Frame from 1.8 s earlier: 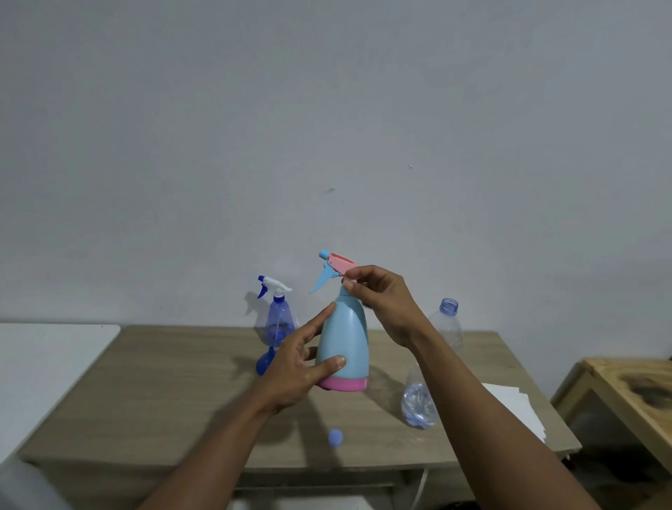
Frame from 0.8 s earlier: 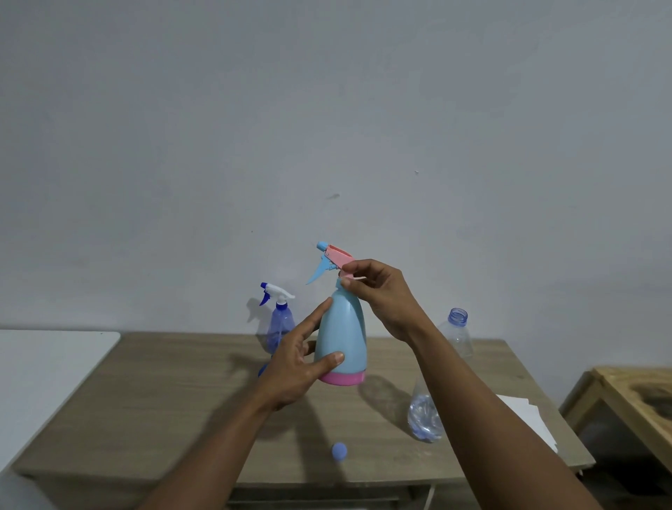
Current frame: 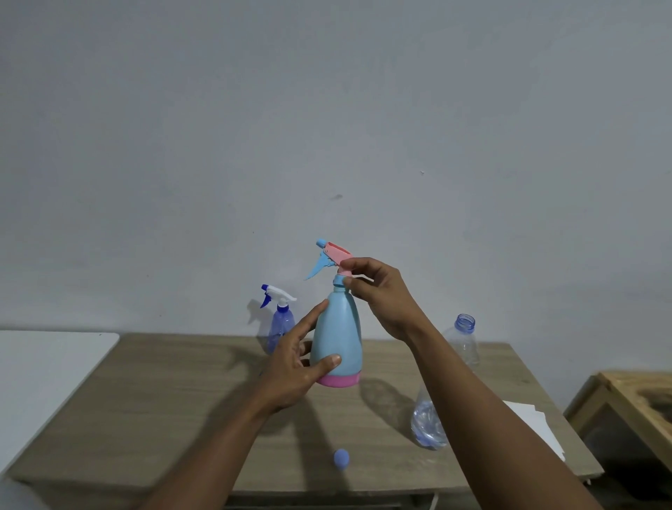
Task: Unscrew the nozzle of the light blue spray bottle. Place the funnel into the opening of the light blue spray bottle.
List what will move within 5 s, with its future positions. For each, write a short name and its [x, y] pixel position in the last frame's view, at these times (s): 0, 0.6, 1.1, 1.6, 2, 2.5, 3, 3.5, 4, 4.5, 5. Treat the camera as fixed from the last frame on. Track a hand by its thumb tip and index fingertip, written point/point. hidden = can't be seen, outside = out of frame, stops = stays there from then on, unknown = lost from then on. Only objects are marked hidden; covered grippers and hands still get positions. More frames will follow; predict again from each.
light blue spray bottle body: [337, 339] [299, 385] [291, 417] [287, 426] [297, 426] stops
pink and blue spray nozzle: [336, 254] [363, 270] [355, 373] [364, 379] [370, 382] stops
blue funnel: [270, 373] [270, 373] [270, 373] [270, 373] [270, 373] [272, 368] [299, 343] [291, 354] [281, 365] [279, 367] [304, 375]
left hand: [342, 356]/[327, 302] [301, 403]/[292, 360] [294, 424]/[282, 388] [287, 431]/[274, 393] [280, 431]/[269, 394] [280, 424]/[272, 399] [281, 434]/[271, 397] [281, 434]/[272, 398] [282, 437]/[272, 398] [282, 437]/[273, 400] [288, 432]/[279, 399]
right hand: [345, 280]/[341, 269] [370, 288]/[366, 282] [366, 382]/[366, 378] [370, 385]/[370, 380] [317, 388]/[314, 383] [285, 385]/[285, 388] [323, 342]/[320, 345] [312, 353]/[307, 359] [306, 362]/[300, 367] [310, 358]/[303, 365] [397, 410]/[392, 412]

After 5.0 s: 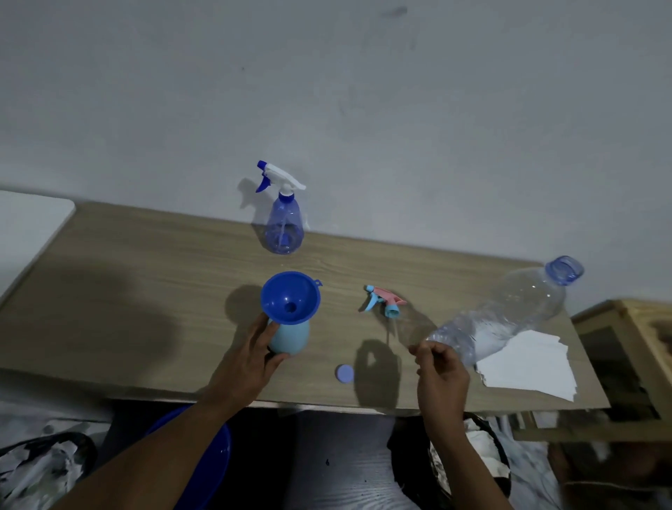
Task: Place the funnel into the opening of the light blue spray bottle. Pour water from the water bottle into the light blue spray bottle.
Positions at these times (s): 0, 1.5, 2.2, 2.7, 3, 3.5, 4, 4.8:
clear plastic water bottle: [502, 313] [450, 355] [451, 366] [452, 365] [458, 368] [465, 363] [492, 333] [491, 327]
left hand: [288, 353]/[278, 313] [333, 340]/[315, 289] [335, 338]/[322, 300] [334, 335]/[320, 295] [335, 334]/[320, 293] [334, 338]/[319, 296] stops
right hand: [422, 347]/[416, 349] [426, 368]/[420, 283] [417, 372]/[396, 286] [421, 374]/[400, 288] [425, 376]/[404, 289] [429, 359]/[430, 273] [475, 328]/[549, 286] [389, 320]/[384, 324]

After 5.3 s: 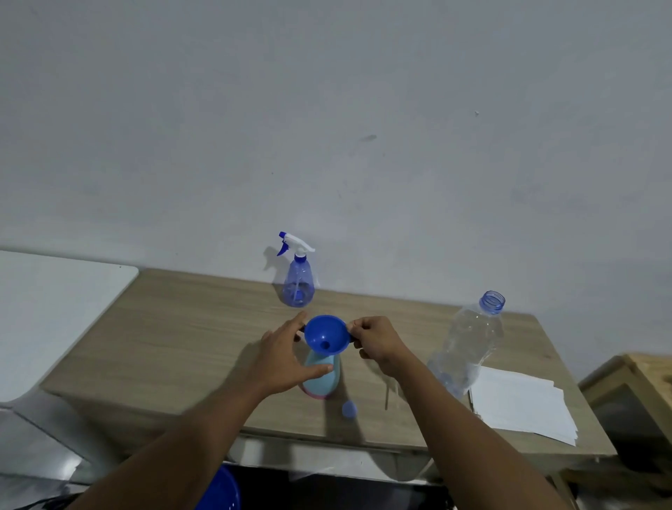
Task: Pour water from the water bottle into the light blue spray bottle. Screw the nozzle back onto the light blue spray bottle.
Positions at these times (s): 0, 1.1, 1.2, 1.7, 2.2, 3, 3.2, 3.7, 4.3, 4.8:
light blue spray bottle body: [321, 375] [321, 375] [321, 375] [321, 375] [296, 345] [339, 325] [347, 326] [344, 326] [338, 329] [343, 317]
pink and blue spray nozzle: [381, 343] [381, 343] [381, 343] [382, 339] [383, 329] [400, 163] [392, 166] [354, 233] [345, 228] [358, 225]
blue funnel: [327, 334] [345, 369] [344, 373] [351, 375] stops
left hand: [332, 366]/[310, 316] [300, 369]/[290, 338] [299, 369]/[290, 338] [299, 381]/[283, 334] [304, 369]/[286, 328] [339, 336]/[325, 295] [347, 336]/[331, 291] [348, 333]/[328, 285] [339, 328]/[323, 280] [343, 321]/[330, 270]
right hand: [351, 326]/[346, 335] [361, 386]/[357, 380] [360, 392]/[357, 384] [389, 343]/[398, 337] [385, 338]/[398, 329] [400, 184]/[417, 161] [391, 189]/[406, 162] [361, 249]/[365, 226] [353, 260]/[341, 244] [351, 254]/[346, 236]

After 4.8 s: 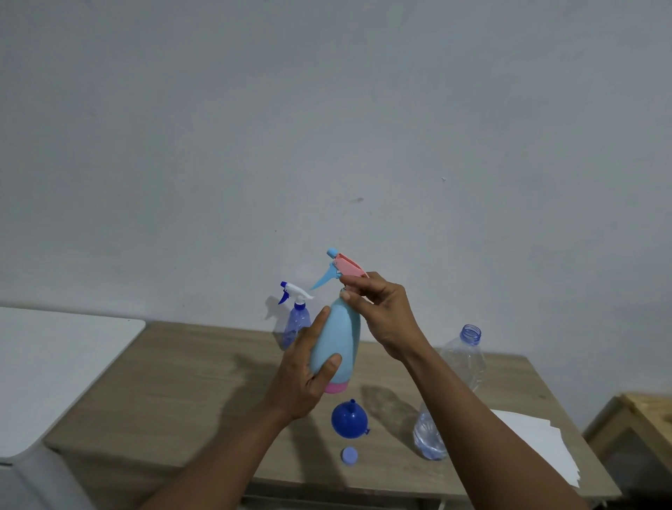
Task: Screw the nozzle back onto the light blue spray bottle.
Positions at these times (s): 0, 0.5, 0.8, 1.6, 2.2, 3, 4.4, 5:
light blue spray bottle body: [337, 343] [335, 340] [334, 337] [331, 335] [331, 334] [386, 470] [330, 333] [331, 335]
pink and blue spray nozzle: [348, 268] [343, 267] [343, 264] [340, 263] [340, 265] [359, 389] [329, 299] [329, 302]
left hand: [338, 350]/[326, 307] [339, 350]/[326, 308] [338, 346]/[324, 304] [333, 340]/[320, 300] [339, 348]/[316, 316] [278, 434]/[258, 407] [282, 427]/[262, 408] [283, 426]/[262, 407]
right hand: [343, 293]/[338, 278] [343, 288]/[334, 276] [334, 288]/[332, 274] [337, 285]/[330, 272] [332, 274]/[349, 254] [348, 377]/[350, 407] [333, 306]/[331, 304] [358, 349]/[366, 335]

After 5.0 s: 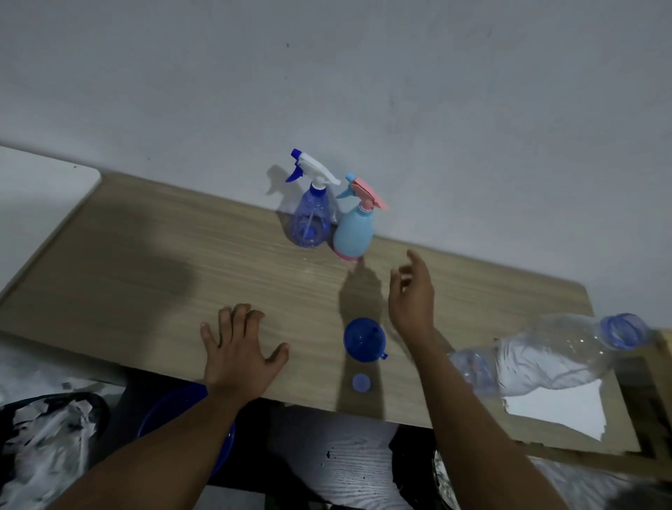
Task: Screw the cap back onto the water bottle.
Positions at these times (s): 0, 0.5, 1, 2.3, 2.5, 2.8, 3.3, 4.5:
clear plastic water bottle: [544, 355] [544, 355] [544, 355] [549, 386] [552, 386] [556, 389] [568, 395] [582, 397]
small blue bottle cap: [361, 383] [361, 384] [460, 433] [665, 341] [662, 345] outside outside outside
left hand: [285, 345]/[260, 316] [308, 375]/[280, 332] [358, 417]/[338, 382] [586, 376]/[578, 328] [584, 374]/[580, 328] [585, 375]/[579, 329] [591, 377]/[587, 332] [571, 369]/[570, 329]
right hand: [395, 272]/[409, 251] [359, 394]/[359, 376] [455, 438]/[458, 422] [631, 347]/[628, 325] [638, 343]/[615, 317] [625, 351]/[629, 325] [640, 342]/[628, 320] [647, 339]/[636, 301]

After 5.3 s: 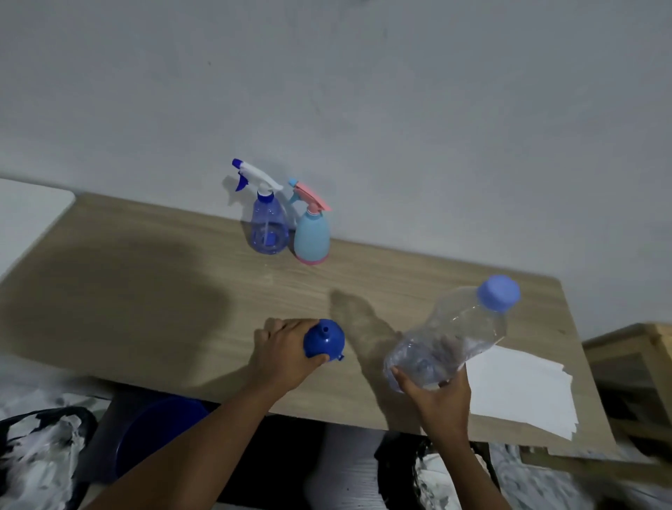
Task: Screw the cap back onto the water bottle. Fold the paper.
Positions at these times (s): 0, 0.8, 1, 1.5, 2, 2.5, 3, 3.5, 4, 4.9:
blue funnel: [326, 340] [355, 252] [355, 254] [349, 255] stops
clear plastic water bottle: [449, 336] [416, 210] [411, 206] [411, 213] stops
small blue bottle cap: [499, 293] [446, 154] [440, 146] stops
white paper sheet: [522, 389] [522, 389] [522, 389] [522, 389] [522, 389] [526, 387] [533, 395] [533, 396] [533, 372] [229, 332]
left hand: [330, 355]/[318, 318] [352, 265]/[346, 238] [349, 268]/[344, 240] [400, 324]/[392, 300] [479, 357]/[472, 340] [476, 355]/[474, 355] [486, 371]/[487, 370] [483, 363]/[487, 359] [467, 347]/[479, 346] [188, 360]/[184, 330]
right hand: [393, 370]/[435, 342] [378, 249]/[406, 230] [377, 253]/[416, 226] [519, 354]/[543, 331] [562, 392]/[574, 363] [563, 392]/[575, 363] [563, 393]/[574, 363] [576, 398]/[571, 390] [582, 358]/[591, 361] [279, 329]/[269, 300]

